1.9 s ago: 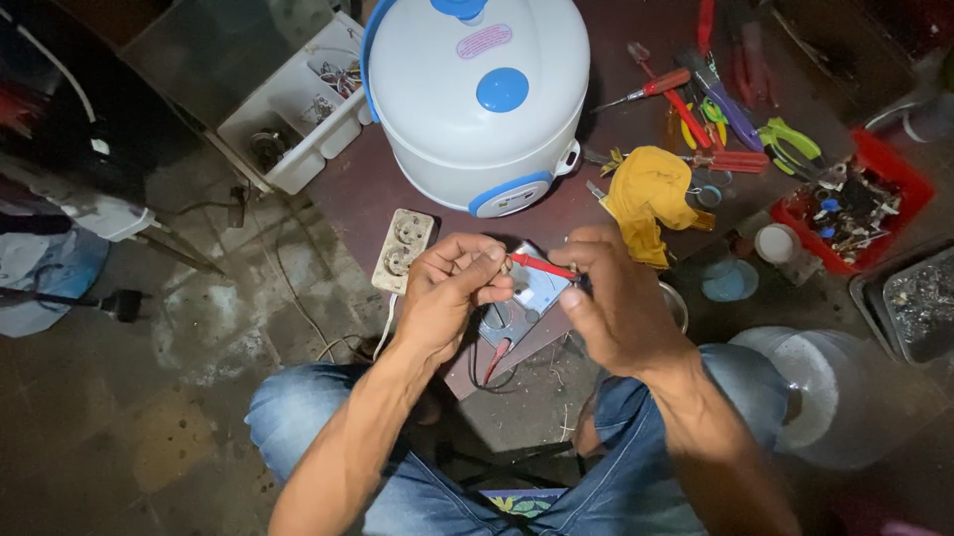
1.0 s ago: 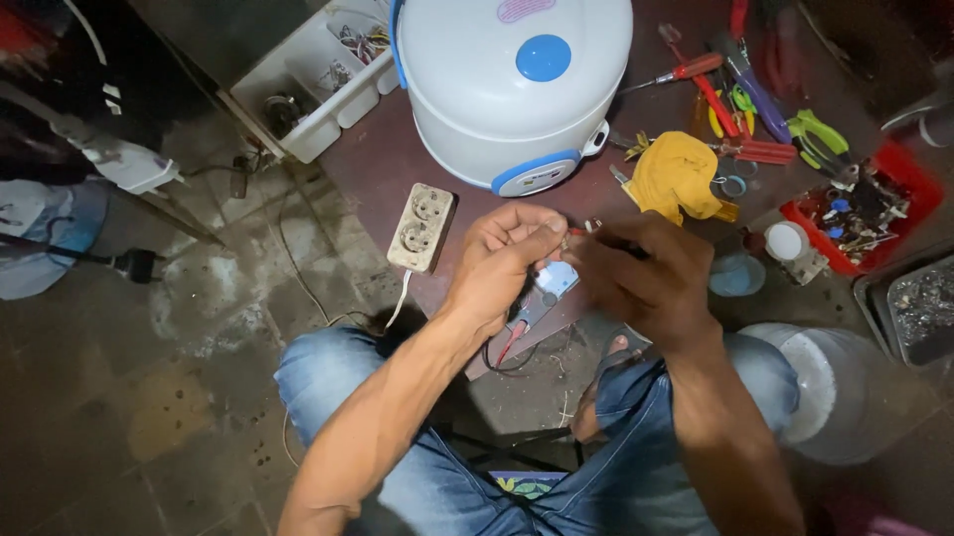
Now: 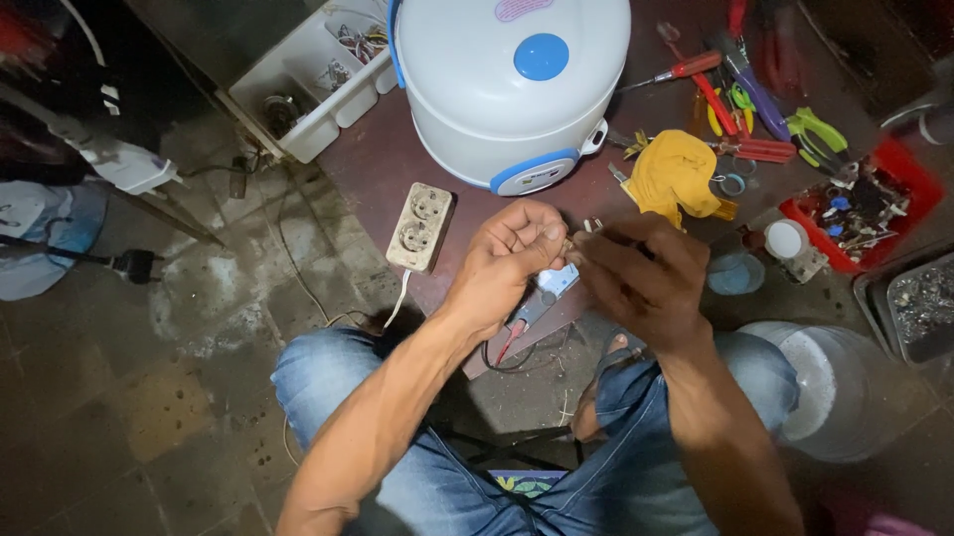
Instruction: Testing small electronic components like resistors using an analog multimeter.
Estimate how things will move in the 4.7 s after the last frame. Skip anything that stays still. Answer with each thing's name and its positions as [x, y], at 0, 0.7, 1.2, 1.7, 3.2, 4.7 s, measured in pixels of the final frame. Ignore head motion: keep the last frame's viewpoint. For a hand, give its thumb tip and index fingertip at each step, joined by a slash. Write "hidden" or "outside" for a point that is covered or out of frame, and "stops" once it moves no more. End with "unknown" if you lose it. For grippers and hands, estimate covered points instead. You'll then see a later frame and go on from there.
red and black multimeter probes: [587, 241] [639, 242] [673, 242] [749, 241] [697, 240] [636, 289]
small beige resistor: [568, 244] hidden hidden hidden [441, 363] [583, 278]
left hand: [565, 229]/[566, 229] [545, 221]/[545, 220] [506, 232]/[502, 218] [514, 422]/[509, 412] [428, 331]/[444, 354] [593, 301]/[588, 273]
right hand: [581, 252]/[577, 250] [570, 226]/[573, 225] [692, 191]/[681, 186] [707, 248]/[703, 241] [706, 229]/[707, 211] [583, 292]/[583, 270]

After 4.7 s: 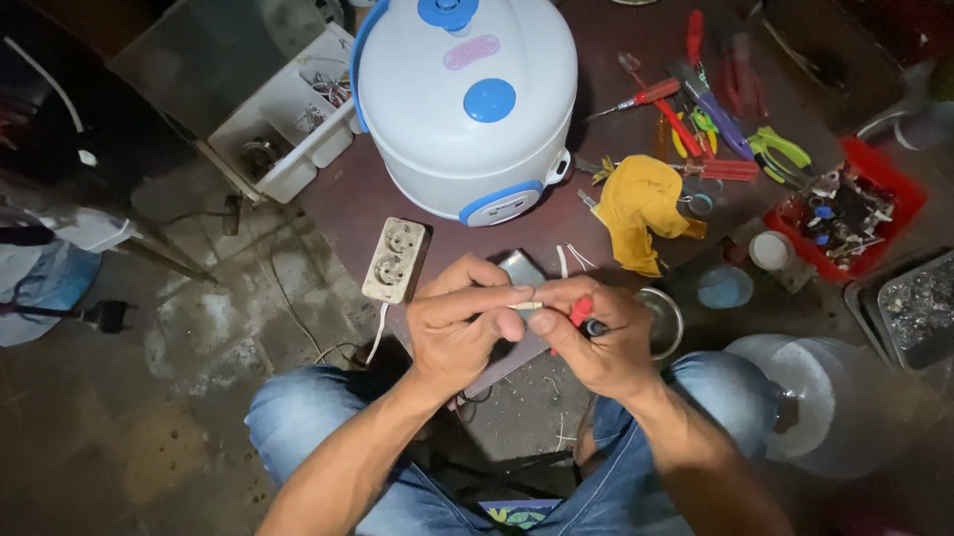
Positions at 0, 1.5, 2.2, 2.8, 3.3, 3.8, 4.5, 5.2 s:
left hand: [530, 329]/[529, 300] [522, 307]/[523, 299] [518, 301]/[522, 294] [523, 299]/[530, 291] [525, 301]/[525, 281] [526, 307]/[516, 293] [524, 309]/[514, 298] [528, 320]/[517, 309]
right hand: [528, 319]/[528, 297] [540, 311]/[531, 296] [540, 313]/[531, 297] [542, 317]/[537, 292] [543, 305]/[534, 290] [544, 307]/[537, 293] [543, 308]/[536, 290] [543, 315]/[533, 303]

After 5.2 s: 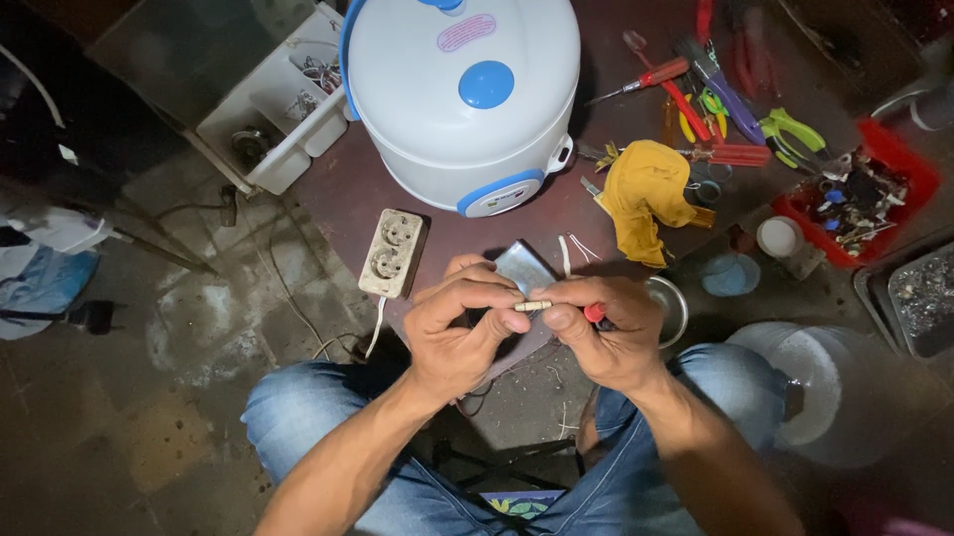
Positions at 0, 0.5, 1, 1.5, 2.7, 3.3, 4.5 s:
red and black multimeter probes: [595, 313] [593, 313] [590, 311] [589, 305] [597, 293] hidden [576, 294]
small beige resistor: [532, 305] [530, 304] [533, 298] [534, 293] [555, 298] [547, 290] [531, 293]
white compartment box with clear lid: [277, 103] [277, 103] [277, 103] [277, 103] [275, 118] [290, 122] [301, 98]
left hand: [531, 315]/[520, 303] [532, 312]/[520, 300] [531, 303]/[523, 295] [525, 295]/[528, 296] [246, 187]/[262, 217] [265, 204]/[251, 202] [253, 108]/[269, 114]
right hand: [546, 309]/[536, 296] [547, 306]/[539, 295] [546, 304]/[540, 282] [550, 306]/[550, 289] [569, 306]/[559, 300] [558, 294]/[551, 291] [547, 305]/[540, 293]

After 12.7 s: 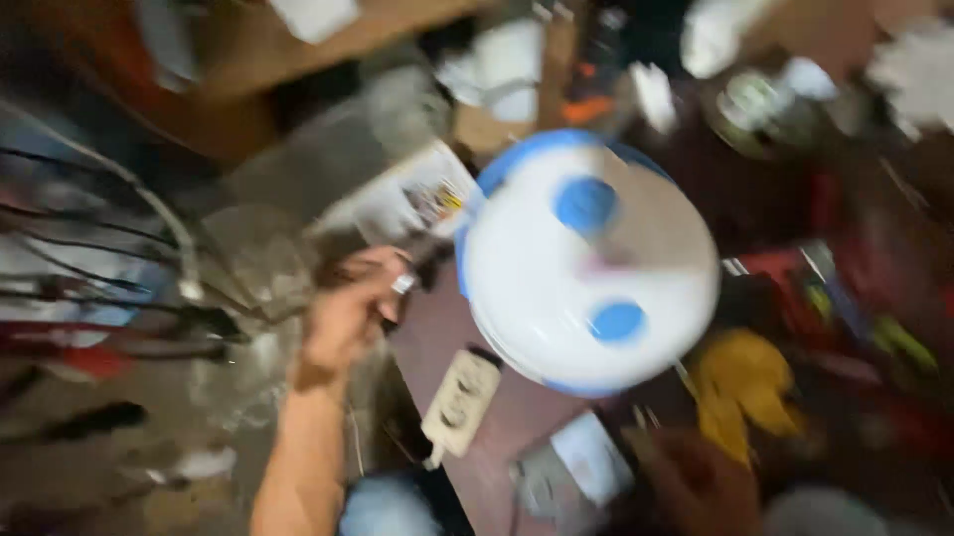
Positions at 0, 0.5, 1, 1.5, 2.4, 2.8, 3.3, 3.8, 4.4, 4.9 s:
red and black multimeter probes: hidden [685, 471] [685, 512] [660, 527] outside outside outside outside outside outside
small white component with wire leads: [402, 283] [518, 428] [529, 479] [553, 482] [618, 503] [627, 521] [595, 508] [614, 526] [608, 523] [580, 499]
left hand: [394, 265]/[399, 268] [518, 403]/[518, 396] [546, 466]/[538, 446] [566, 467]/[560, 443] [615, 521]/[612, 493] outside/[615, 500] [616, 532]/[600, 467] outside/[616, 473] outside/[615, 477] [589, 508]/[579, 459]
right hand: [650, 459]/[647, 448] [658, 464]/[654, 468] [662, 515]/outside [636, 518]/[621, 493] outside/[634, 507] outside/[640, 518] outside/[641, 522] outside/[664, 526] outside/[650, 529] outside/[647, 526]

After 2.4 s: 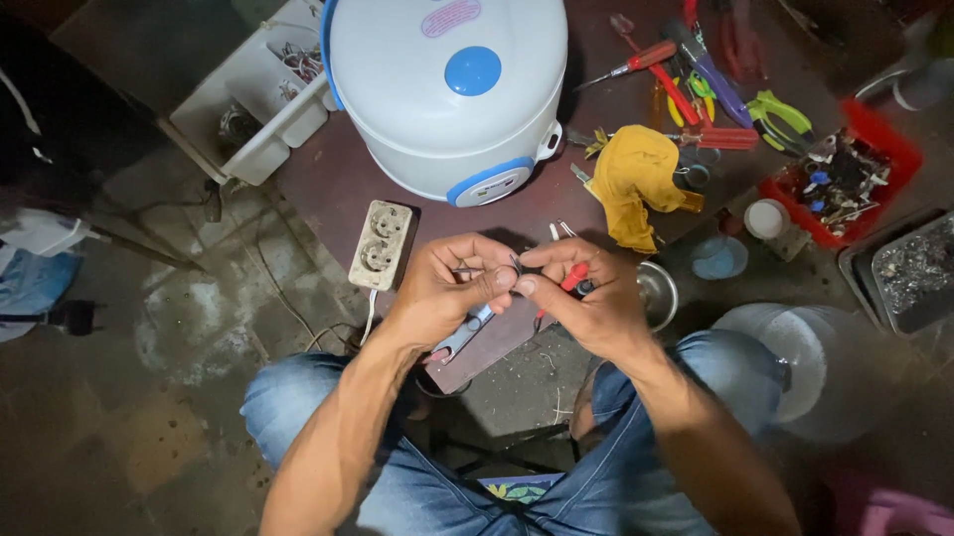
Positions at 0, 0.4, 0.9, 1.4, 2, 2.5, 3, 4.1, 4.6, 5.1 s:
red and black multimeter probes: [572, 280] [577, 283] [573, 285] [581, 284] [577, 286] [559, 281] [570, 303] [524, 288] stops
small white component with wire leads: [514, 264] [522, 273] [486, 261] [503, 267] [496, 266] [466, 248] [496, 259] [478, 237] stops
left hand: [513, 278]/[513, 265] [516, 292]/[512, 263] [500, 265]/[482, 224] [511, 283]/[492, 219] [513, 279]/[492, 222] [472, 250]/[460, 219] [510, 277]/[490, 226] [490, 255]/[475, 212] [494, 256]/[474, 209] [500, 262]/[471, 208]
right hand: [526, 284]/[527, 261] [533, 283]/[533, 268] [531, 281]/[532, 268] [548, 273]/[550, 263] [536, 279]/[537, 267] [550, 285]/[533, 263] [527, 284]/[528, 272] [519, 300]/[502, 270] stops

